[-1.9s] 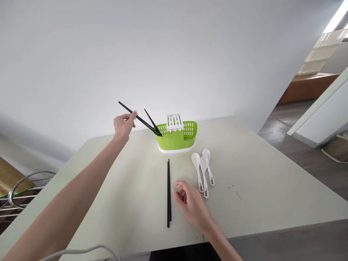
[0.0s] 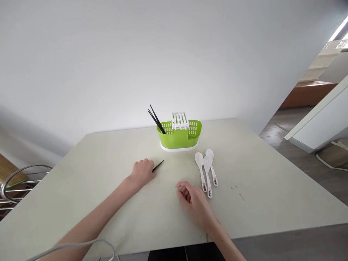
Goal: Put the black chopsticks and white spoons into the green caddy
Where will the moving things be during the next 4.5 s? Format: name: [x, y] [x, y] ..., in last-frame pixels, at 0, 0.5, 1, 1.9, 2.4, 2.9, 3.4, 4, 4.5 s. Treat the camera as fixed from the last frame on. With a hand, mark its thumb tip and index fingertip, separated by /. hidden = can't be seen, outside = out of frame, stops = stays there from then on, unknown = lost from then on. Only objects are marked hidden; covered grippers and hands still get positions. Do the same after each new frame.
pair of black chopsticks: [154, 168] [143, 150] [159, 163] [166, 169] [164, 173] [163, 174] [166, 171] stops
left hand: [151, 174]/[152, 174] [148, 140]/[147, 138] [145, 150]/[144, 147] [152, 157]/[153, 156] [155, 158]/[155, 157] [155, 159]/[156, 156] [156, 158]/[154, 158] [154, 157]/[156, 156] [152, 156]/[155, 155]
right hand: [179, 191]/[176, 190] [179, 191]/[176, 191] [178, 192]/[173, 186] [182, 186]/[177, 192] [182, 187]/[177, 190] [182, 190]/[179, 183] [178, 195]/[177, 179] [186, 184]/[181, 180] [187, 182]/[183, 179]

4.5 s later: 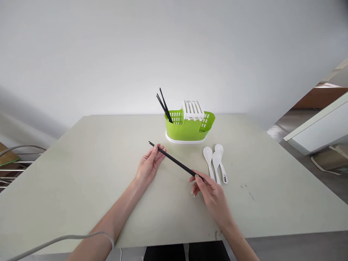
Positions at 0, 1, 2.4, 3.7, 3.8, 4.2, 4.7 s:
pair of black chopsticks: [176, 162] [178, 159] [163, 107] hidden hidden hidden hidden
left hand: [158, 146]/[160, 146] [164, 149]/[166, 153] [163, 103]/[160, 106] [141, 139]/[143, 146] [138, 141]/[141, 148] [138, 147]/[141, 155] [141, 148]/[143, 157]
right hand: [198, 177]/[191, 173] [205, 173]/[198, 169] [184, 188]/[179, 181] [211, 164]/[206, 162] [221, 151]/[218, 149] [218, 145]/[218, 142] [221, 145]/[219, 143]

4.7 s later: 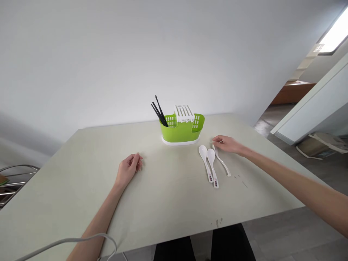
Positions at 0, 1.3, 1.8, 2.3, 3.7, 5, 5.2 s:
white spoon: [221, 160] [228, 141] [167, 102] [154, 119] [160, 124] stops
white spoon: [213, 167] [213, 167] [213, 167] [213, 167] [213, 167] [168, 105] [168, 114]
right hand: [214, 143]/[212, 142] [219, 127]/[220, 128] [164, 94]/[161, 93] [158, 119]/[155, 120] [209, 155]/[209, 150] [169, 88]/[171, 88] [168, 102]/[168, 104]

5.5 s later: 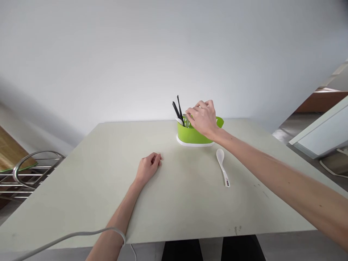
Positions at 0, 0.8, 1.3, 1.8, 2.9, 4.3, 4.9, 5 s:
white spoon: [188, 118] [190, 125] stops
white spoon: [223, 167] [223, 167] [223, 167] [222, 166] [187, 114] [181, 120] stops
right hand: [188, 112]/[187, 116] [207, 122]/[204, 123] [223, 154]/[221, 147] [217, 158]/[212, 151] [181, 102]/[186, 103] [225, 117]/[222, 112] [210, 146]/[208, 132] [210, 146]/[207, 132]

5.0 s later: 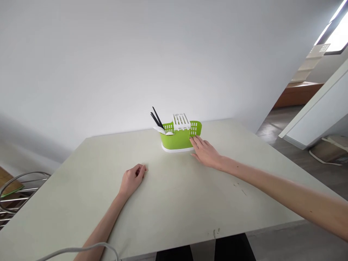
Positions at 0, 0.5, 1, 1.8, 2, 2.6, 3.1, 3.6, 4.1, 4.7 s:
left hand: [145, 167]/[145, 173] [146, 170]/[146, 176] [152, 179]/[150, 184] [149, 182]/[147, 187] [148, 182]/[147, 188] [149, 182]/[148, 187] [150, 182]/[149, 187] [151, 184]/[150, 189] [152, 186]/[152, 189] [152, 187]/[154, 188]

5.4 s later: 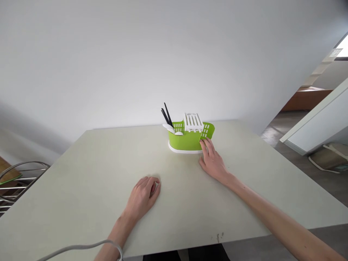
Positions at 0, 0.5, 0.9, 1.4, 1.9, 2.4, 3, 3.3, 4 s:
left hand: [158, 186]/[159, 186] [159, 185]/[159, 186] [158, 185]/[159, 186] [155, 186]/[156, 187] [148, 189]/[149, 189] [140, 190]/[141, 191] [137, 190]/[139, 191] [137, 190]/[139, 191] [137, 189]/[141, 186]
right hand: [203, 156]/[201, 139] [203, 156]/[201, 140] [202, 156]/[201, 140] [198, 153]/[201, 139] stops

